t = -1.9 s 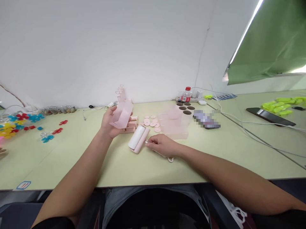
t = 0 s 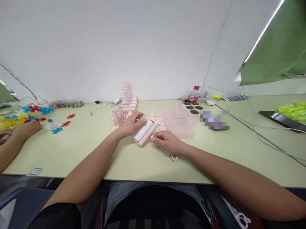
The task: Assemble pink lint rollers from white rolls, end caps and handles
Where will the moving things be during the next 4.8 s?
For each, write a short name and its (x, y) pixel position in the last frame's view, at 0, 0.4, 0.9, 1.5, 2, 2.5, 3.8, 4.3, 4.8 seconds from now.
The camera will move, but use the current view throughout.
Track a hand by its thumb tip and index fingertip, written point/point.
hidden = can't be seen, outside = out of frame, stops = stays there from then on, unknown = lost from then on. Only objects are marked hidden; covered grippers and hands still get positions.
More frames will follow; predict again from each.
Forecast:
pink lint roller with heart-loop handle: (145, 133) (149, 134) (154, 124) (172, 110) (166, 99) (145, 94) (145, 97) (143, 99) (143, 99)
translucent pink roller cover: (141, 126) (147, 130) (152, 120) (173, 105) (167, 96) (145, 96) (145, 99) (144, 101) (144, 101)
left hand: (162, 120)/(160, 119) (167, 124)/(163, 126) (165, 121)/(165, 117) (185, 150)/(178, 145) (166, 103)/(162, 109) (156, 83)/(154, 83) (159, 84)/(157, 82) (136, 104)/(136, 104) (157, 110)/(157, 114)
right hand: (166, 139)/(172, 145) (166, 141)/(173, 147) (167, 132)/(173, 140) (185, 114)/(182, 124) (174, 124)/(172, 121) (167, 134)/(166, 129) (164, 144)/(164, 142) (166, 141)/(165, 141) (194, 114)/(192, 115)

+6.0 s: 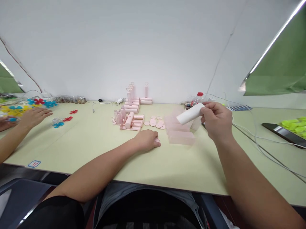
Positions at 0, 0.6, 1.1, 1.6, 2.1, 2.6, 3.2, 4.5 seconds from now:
white adhesive roll: (190, 114) (166, 129) (170, 122) (167, 122) (167, 121) (167, 122) (169, 124) (175, 121)
round pink end cap: (157, 140) (156, 137) (156, 125) (154, 122) (154, 121) (154, 121) (156, 123) hidden
left hand: (174, 144)/(170, 141) (171, 139)/(169, 137) (170, 127)/(164, 130) (168, 118)/(167, 117) (168, 119)/(169, 117) (169, 118)/(171, 116) (172, 121)/(172, 119) (175, 133)/(170, 124)
right hand: (216, 109)/(215, 111) (190, 122)/(193, 127) (195, 119)/(196, 114) (190, 122)/(190, 119) (191, 122)/(191, 119) (191, 121)/(191, 118) (186, 124)/(187, 121) (179, 128)/(183, 124)

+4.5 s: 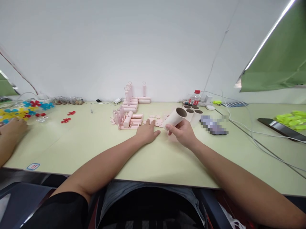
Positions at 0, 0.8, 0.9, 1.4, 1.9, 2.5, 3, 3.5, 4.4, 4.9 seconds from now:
white adhesive roll: (174, 119) (173, 120) (173, 119) (168, 121) (160, 129) stops
round pink end cap: hidden hidden hidden (152, 121) (154, 118) (156, 121) (157, 121) (159, 118) (165, 127) (166, 125)
pink roller frame: (128, 119) (128, 119) (128, 119) (128, 119) (128, 119) (128, 119) (128, 119) (128, 119) (130, 113) (130, 111)
left hand: (174, 131)/(170, 122) (171, 134)/(170, 133) (171, 133)/(170, 133) (170, 121)/(170, 118) (169, 117)/(170, 118) (171, 121)/(172, 121) (171, 121)/(172, 121) (176, 128)/(176, 119) (145, 118)/(144, 116) (145, 117)/(144, 112)
right hand: (178, 126)/(182, 122) (178, 127)/(181, 123) (178, 127)/(181, 122) (177, 130)/(178, 127) (173, 139)/(175, 136) (173, 140)/(173, 135) (173, 140)/(173, 135) (172, 135)/(174, 135) (180, 125)/(173, 130) (183, 122)/(174, 127)

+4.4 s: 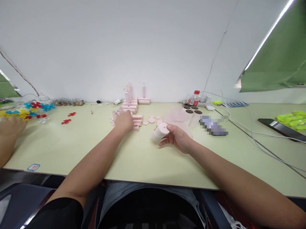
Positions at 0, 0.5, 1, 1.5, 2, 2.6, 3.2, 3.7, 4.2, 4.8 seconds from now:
white adhesive roll: (160, 133) (161, 131) (171, 120) (169, 124) (168, 127) (158, 138) (158, 139) (157, 140) stops
round pink end cap: (164, 128) (166, 126) (182, 113) (179, 115) (172, 120) (163, 126) (162, 127) (161, 128) (160, 129) (158, 129)
pink roller frame: (129, 115) (130, 112) (160, 112) (161, 114) (163, 118) (152, 133) (153, 134) (151, 135) (151, 135) (150, 139)
left hand: (144, 119)/(144, 117) (144, 118)/(143, 113) (170, 121)/(167, 112) (173, 123)/(170, 114) (174, 127)/(175, 114) (176, 128)/(177, 123) (177, 128)/(176, 125) (176, 127)/(175, 126) (176, 126)/(174, 126) (173, 122)/(176, 127)
right hand: (180, 126)/(172, 130) (182, 123)/(173, 128) (194, 114)/(176, 118) (192, 114)/(172, 122) (190, 116)/(173, 119) (178, 121)/(163, 132) (177, 123)/(161, 136) (175, 123)/(161, 135) (174, 124)/(161, 137) (175, 126)/(163, 138)

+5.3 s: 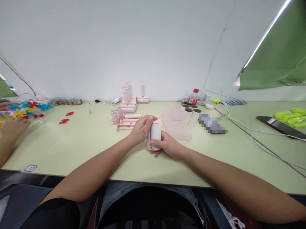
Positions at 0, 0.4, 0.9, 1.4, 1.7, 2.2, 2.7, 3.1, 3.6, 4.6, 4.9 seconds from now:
white adhesive roll: (156, 135) (165, 128) (165, 130) (150, 139) (148, 138) (136, 131) stops
pink roller frame: (149, 137) (158, 130) (157, 131) (148, 146) (147, 145) (139, 136) stops
translucent pink heart-loop handle: hidden hidden hidden (109, 120) (111, 120) (109, 119) (110, 119) (110, 119) (110, 117) (102, 115) (144, 116)
left hand: (168, 117)/(172, 122) (166, 116)/(172, 120) (160, 111)/(159, 111) (122, 121)/(123, 119) (126, 122)/(124, 120) (122, 119)/(120, 120) (117, 114)/(117, 111) (121, 116)/(126, 105) (124, 115)/(126, 111) (113, 110)/(112, 111) (148, 106)/(144, 108)
right hand: (164, 140)/(165, 137) (176, 124)/(169, 132) (174, 130)/(169, 132) (167, 146)/(165, 131) (168, 145)/(164, 134) (169, 144)/(162, 135) (168, 144)/(162, 139) (167, 145)/(163, 139) (167, 146)/(163, 141) (166, 146)/(163, 141) (166, 139)/(164, 129)

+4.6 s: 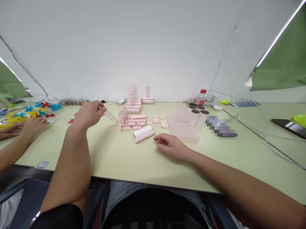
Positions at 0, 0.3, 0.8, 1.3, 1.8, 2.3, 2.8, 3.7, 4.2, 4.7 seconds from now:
translucent pink heart-loop handle: (109, 115) (151, 116) (162, 133) (162, 133) (166, 127) (166, 130) (160, 134) (159, 136) (159, 137) (160, 133)
left hand: (120, 110)/(119, 112) (155, 107)/(150, 109) (172, 123)/(171, 120) (171, 140)/(172, 137) (169, 145)/(173, 147) (177, 145)/(177, 144) (175, 138)/(171, 132) (173, 134)/(166, 140) (176, 135)/(163, 142) (174, 127)/(163, 136)
right hand: (172, 147)/(169, 142) (171, 140)/(170, 130) (184, 129)/(181, 130) (174, 133)/(176, 135) (179, 128)/(179, 129) (179, 129)/(178, 130) (176, 136)/(174, 137) (174, 141)/(172, 137) (174, 143)/(171, 137) (177, 135)/(176, 126)

